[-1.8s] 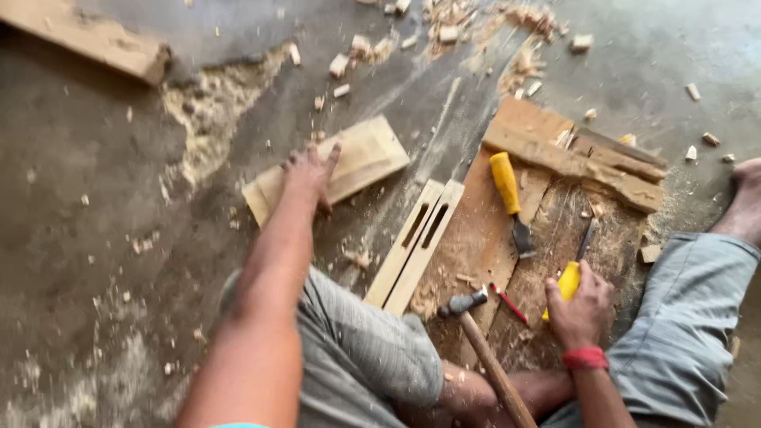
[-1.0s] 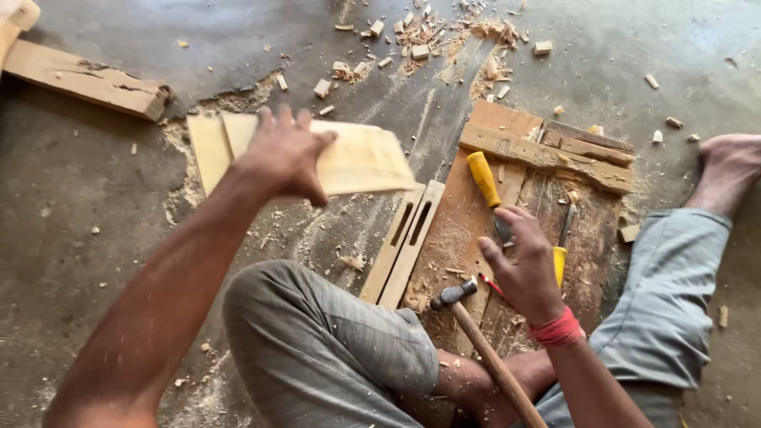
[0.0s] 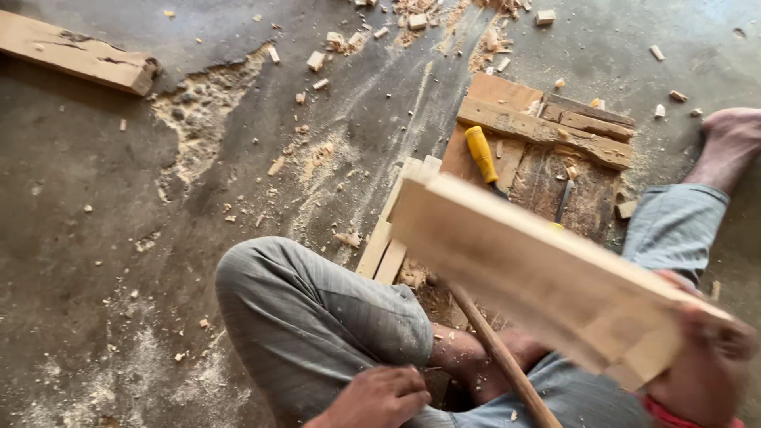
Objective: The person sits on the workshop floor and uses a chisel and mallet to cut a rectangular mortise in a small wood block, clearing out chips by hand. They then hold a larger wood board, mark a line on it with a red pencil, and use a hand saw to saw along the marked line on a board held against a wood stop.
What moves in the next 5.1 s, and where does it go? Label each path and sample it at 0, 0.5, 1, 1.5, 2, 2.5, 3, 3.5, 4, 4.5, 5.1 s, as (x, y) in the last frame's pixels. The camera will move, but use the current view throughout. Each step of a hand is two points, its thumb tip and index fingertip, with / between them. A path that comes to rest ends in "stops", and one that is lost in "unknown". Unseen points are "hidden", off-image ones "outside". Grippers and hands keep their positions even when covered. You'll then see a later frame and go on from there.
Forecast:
pale wooden board with tenon ends: (559, 283) (377, 164) (374, 116) (386, 121) (382, 122) (369, 133) (359, 141) stops
red pencil: hidden hidden (490, 260) (494, 262) (542, 220) (463, 201) (449, 203) stops
left hand: (426, 412)/(434, 376) (408, 229)/(387, 201) (400, 171)/(395, 160) (409, 177)/(402, 170) (406, 177)/(394, 165) (401, 182)/(388, 175) (399, 188)/(382, 177) stops
right hand: (694, 311)/(659, 292) (542, 250)/(525, 246) (493, 277)/(502, 272) (495, 275)/(506, 274) (514, 224)/(496, 228) (448, 189)/(442, 185) (435, 195)/(432, 191) stops

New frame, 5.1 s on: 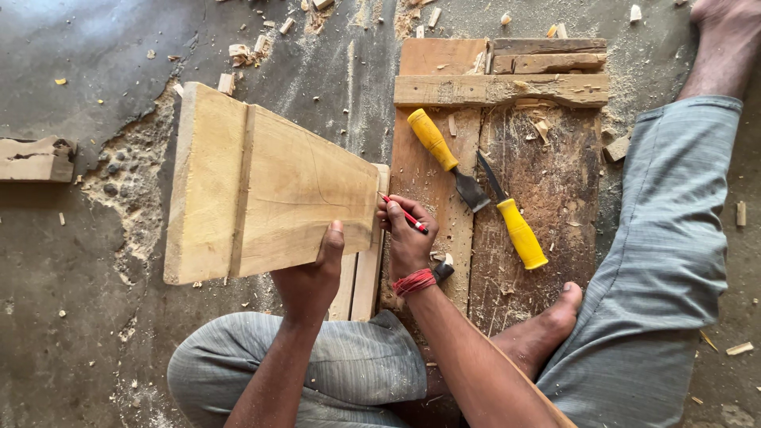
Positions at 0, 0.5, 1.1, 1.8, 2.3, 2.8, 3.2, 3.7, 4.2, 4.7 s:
pale wooden board with tenon ends: (271, 190) (272, 188) (275, 182) (274, 180) (254, 185) (251, 182) (259, 181) (261, 184) (265, 182) (259, 188)
red pencil: (405, 214) (406, 214) (422, 226) (460, 256) (464, 257) (455, 259) (449, 258) (450, 257) (397, 225) (386, 220)
left hand: (338, 228)/(314, 217) (338, 226)/(317, 217) (292, 216)/(271, 190) (316, 226)/(278, 193) (301, 227)/(273, 205) (299, 227)/(270, 206) (308, 229)/(279, 204) (309, 231)/(281, 207) (313, 228)/(289, 213) (310, 230)/(292, 221)
right hand: (393, 203)/(389, 198) (393, 202)/(390, 198) (452, 202)/(407, 189) (420, 232)/(401, 215) (429, 239)/(415, 227) (420, 242)/(407, 231) (416, 245)/(403, 234) (423, 233)/(405, 228) (386, 212)/(379, 208) (370, 209)/(367, 202)

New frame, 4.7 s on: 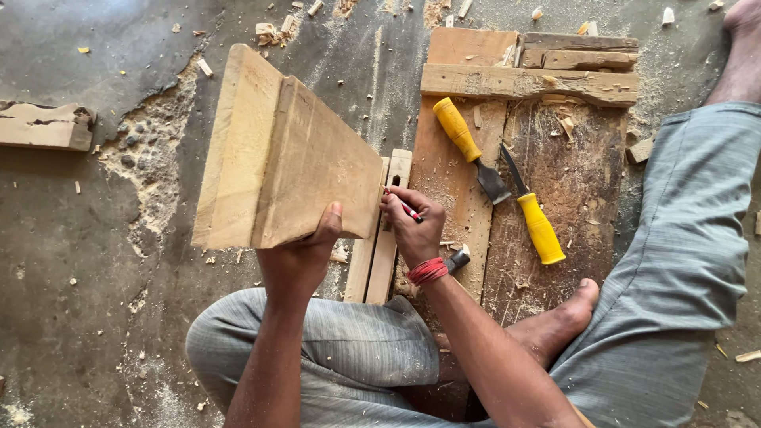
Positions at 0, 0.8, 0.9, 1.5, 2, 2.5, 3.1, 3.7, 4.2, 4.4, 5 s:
pale wooden board with tenon ends: (289, 164) (290, 160) (289, 161) (293, 160) (324, 169) (354, 170) stops
wide chisel with yellow handle: (471, 150) (471, 150) (471, 150) (471, 150) (462, 133) (504, 186) (475, 290) (465, 275) (470, 264) stops
red pencil: (405, 207) (406, 203) (408, 204) (409, 204) hidden hidden (498, 284) hidden hidden hidden hidden
left hand: (337, 209)/(318, 199) (338, 208)/(317, 196) (338, 209)/(317, 196) (341, 208)/(322, 195) (321, 179)/(309, 155) (321, 149)/(307, 147) (334, 143)/(273, 158) (409, 168)/(371, 133) (424, 196)/(406, 146) (424, 197)/(412, 149) (435, 227)/(411, 152)
right hand: (390, 195)/(387, 188) (393, 193)/(388, 187) (393, 193)/(388, 187) (393, 192)/(388, 187) (464, 147)/(479, 123) (515, 207)/(490, 161) (486, 303)/(471, 256) (465, 258)/(449, 241) (467, 250)/(452, 236) stops

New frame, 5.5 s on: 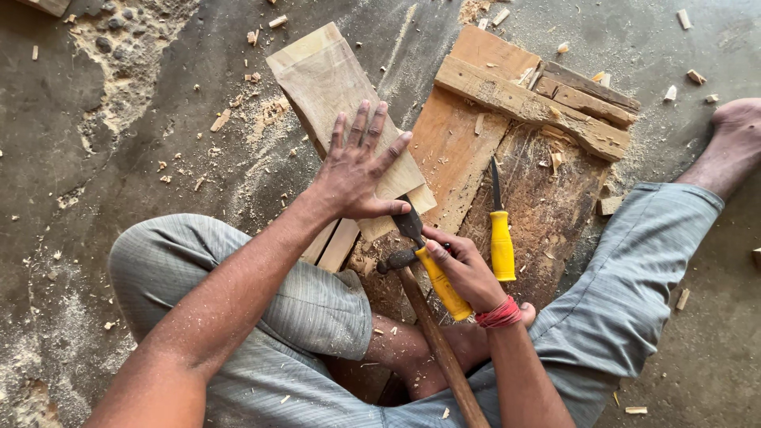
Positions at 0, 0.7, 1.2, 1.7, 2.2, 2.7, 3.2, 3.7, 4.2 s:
pale wooden board with tenon ends: (347, 128) (347, 125) (346, 127) (352, 140) (283, 69) (331, 158) stops
wide chisel with yellow handle: (430, 259) (431, 260) (434, 258) (509, 257) (484, 253) (425, 267) (420, 270) stops
red pencil: hidden (434, 211) (464, 241) hidden hidden hidden hidden hidden hidden
left hand: (407, 214)/(407, 136) (408, 213)/(406, 135) (405, 213)/(404, 135) (394, 232)/(405, 173) (216, 6)/(176, 26) (277, 65)/(258, 72) (373, 240)/(375, 153) (391, 236)/(382, 152) (392, 234)/(386, 153)
right hand: (430, 245)/(420, 231) (438, 209)/(427, 200) (449, 227)/(447, 235) (499, 242)/(493, 251) (468, 249)/(470, 236) (412, 275)/(417, 252) (405, 276)/(409, 255) stops

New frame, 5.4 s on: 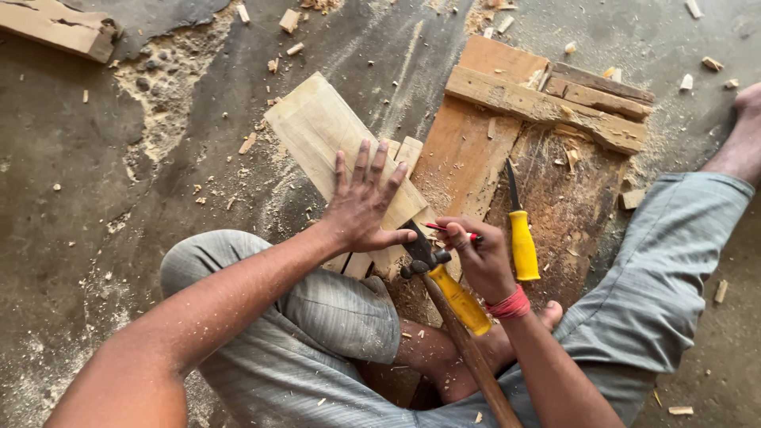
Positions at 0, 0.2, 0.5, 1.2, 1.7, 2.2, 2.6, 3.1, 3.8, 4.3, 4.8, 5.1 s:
pale wooden board with tenon ends: (347, 170) (346, 170) (349, 169) (356, 177) (348, 178) (345, 186) stops
wide chisel with yellow handle: (445, 281) (444, 280) (445, 280) (548, 259) (526, 251) (444, 251) (452, 255) (445, 232) (466, 211) (479, 253) stops
left hand: (414, 238)/(402, 162) (414, 237)/(402, 163) (415, 238)/(402, 163) (416, 202)/(401, 145) (415, 178)/(401, 142) (410, 165)/(379, 147) (408, 166)/(379, 154) (411, 166)/(381, 150) (409, 166)/(380, 153) (419, 170)/(382, 142) (424, 141)/(395, 151) (380, 171)/(366, 122)
right hand: (454, 228)/(440, 223) (436, 227)/(424, 220) (447, 232)/(444, 241) (538, 244)/(546, 240) (524, 249)/(519, 230) (440, 246)/(445, 217) (447, 250)/(447, 223) (442, 227)/(447, 204) (464, 208)/(467, 195) (489, 239)/(502, 232) (523, 269)/(529, 255) (658, 412)/(656, 401)

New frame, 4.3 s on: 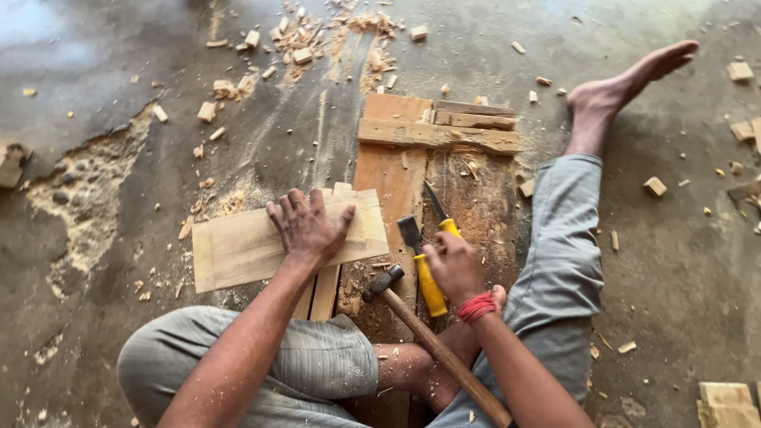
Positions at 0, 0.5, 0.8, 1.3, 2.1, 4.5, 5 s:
pale wooden board with tenon ends: (290, 240) (291, 247) (291, 244) (268, 241) (273, 233) hidden hidden
left hand: (354, 208)/(316, 193) (352, 183)/(329, 199) (320, 219)/(297, 181) (319, 222)/(280, 198) (329, 226)/(291, 219) unknown
right hand: (432, 252)/(441, 243) (464, 265)/(465, 253) (605, 349)/(601, 341) (666, 408)/(662, 403) (476, 165)/(462, 159) (599, 305)/(632, 306) outside

